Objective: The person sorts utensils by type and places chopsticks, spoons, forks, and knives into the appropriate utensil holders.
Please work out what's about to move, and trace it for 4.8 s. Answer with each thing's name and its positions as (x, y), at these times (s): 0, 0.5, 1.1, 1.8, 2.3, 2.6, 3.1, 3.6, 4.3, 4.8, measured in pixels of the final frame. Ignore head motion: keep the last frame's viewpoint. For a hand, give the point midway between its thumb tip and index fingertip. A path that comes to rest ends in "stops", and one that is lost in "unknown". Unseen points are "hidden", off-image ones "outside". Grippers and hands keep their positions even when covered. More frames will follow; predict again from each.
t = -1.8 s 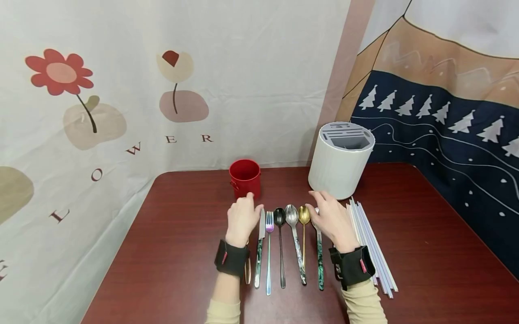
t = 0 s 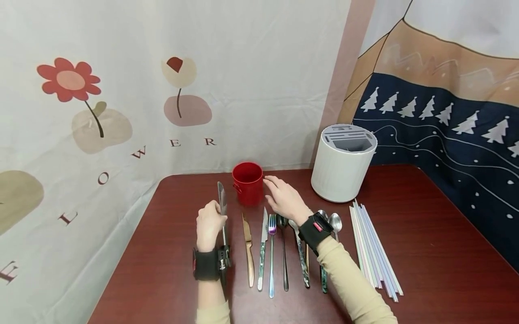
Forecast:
silver table knife: (223, 216) (219, 192) (226, 172) (228, 169) stops
gold knife: (248, 248) (248, 248) (248, 248) (248, 248) (248, 248) (248, 248) (248, 248) (248, 248) (249, 247) (244, 236)
left hand: (223, 217) (220, 191) (226, 173) (232, 173) (234, 174) (230, 176) (235, 199) (251, 236) (250, 240) (246, 229)
right hand: (266, 188) (258, 189) stops

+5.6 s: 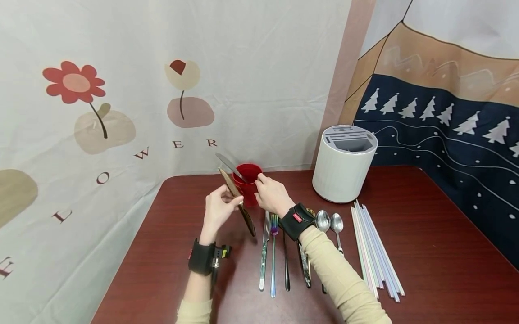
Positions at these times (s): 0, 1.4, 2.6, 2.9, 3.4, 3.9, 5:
gold knife: (238, 202) (222, 166) (233, 169) (233, 171) (228, 172) stops
left hand: (240, 198) (225, 165) (237, 176) (237, 182) (247, 201) (261, 226) (266, 247)

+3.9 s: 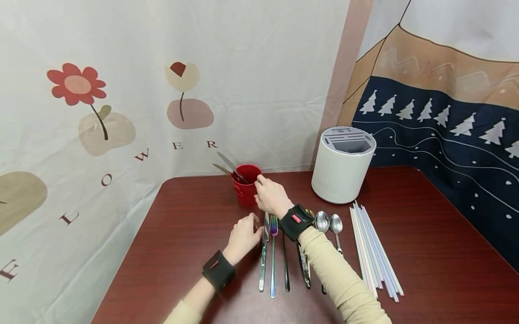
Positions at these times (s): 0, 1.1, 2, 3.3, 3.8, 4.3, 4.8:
knife with green patterned handle: (264, 249) (261, 251) (245, 231) (217, 159) (228, 165) (228, 168) (231, 169)
left hand: (261, 226) (265, 248) (244, 228) (225, 163) (232, 172) (234, 176) (236, 179)

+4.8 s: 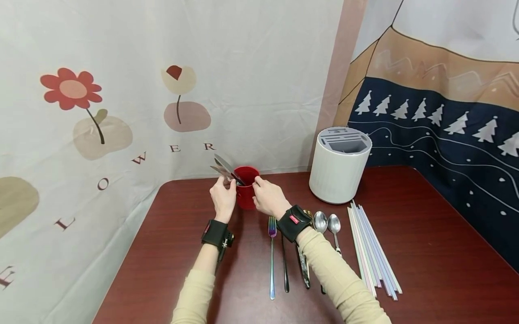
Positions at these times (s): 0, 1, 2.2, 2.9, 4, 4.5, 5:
left hand: (234, 180) (235, 186) (246, 189) (264, 179) (335, 155) stops
right hand: (255, 192) (255, 192) (289, 202) (352, 207) (383, 237) stops

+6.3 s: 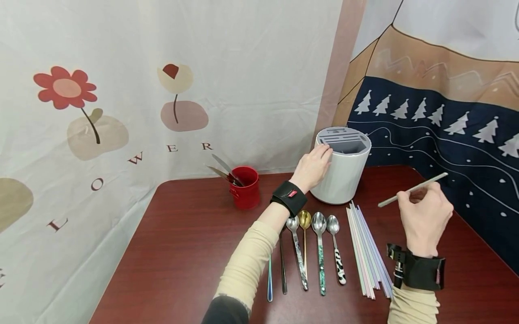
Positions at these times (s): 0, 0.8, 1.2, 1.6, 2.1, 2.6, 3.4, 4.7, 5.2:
pale green straw: (413, 190) (416, 164) (384, 139) (367, 143) (372, 140) stops
lilac straw: hidden hidden hidden hidden hidden hidden hidden (384, 203) (402, 182)
right hand: (415, 191) (415, 158) (386, 139) (378, 142) (379, 162) (381, 201) (379, 239) (389, 201) (406, 185)

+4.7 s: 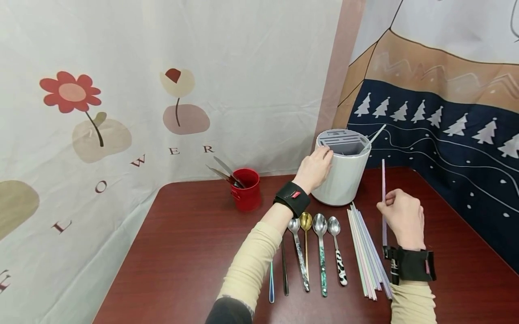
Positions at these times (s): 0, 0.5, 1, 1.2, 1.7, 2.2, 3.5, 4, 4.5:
lilac straw: (384, 203) (401, 183) (418, 184) (422, 186) (401, 151) (383, 141) (363, 143) stops
right hand: (389, 202) (405, 185) (416, 181) (418, 178) (400, 147) (381, 142) (377, 189) (374, 220) (379, 243)

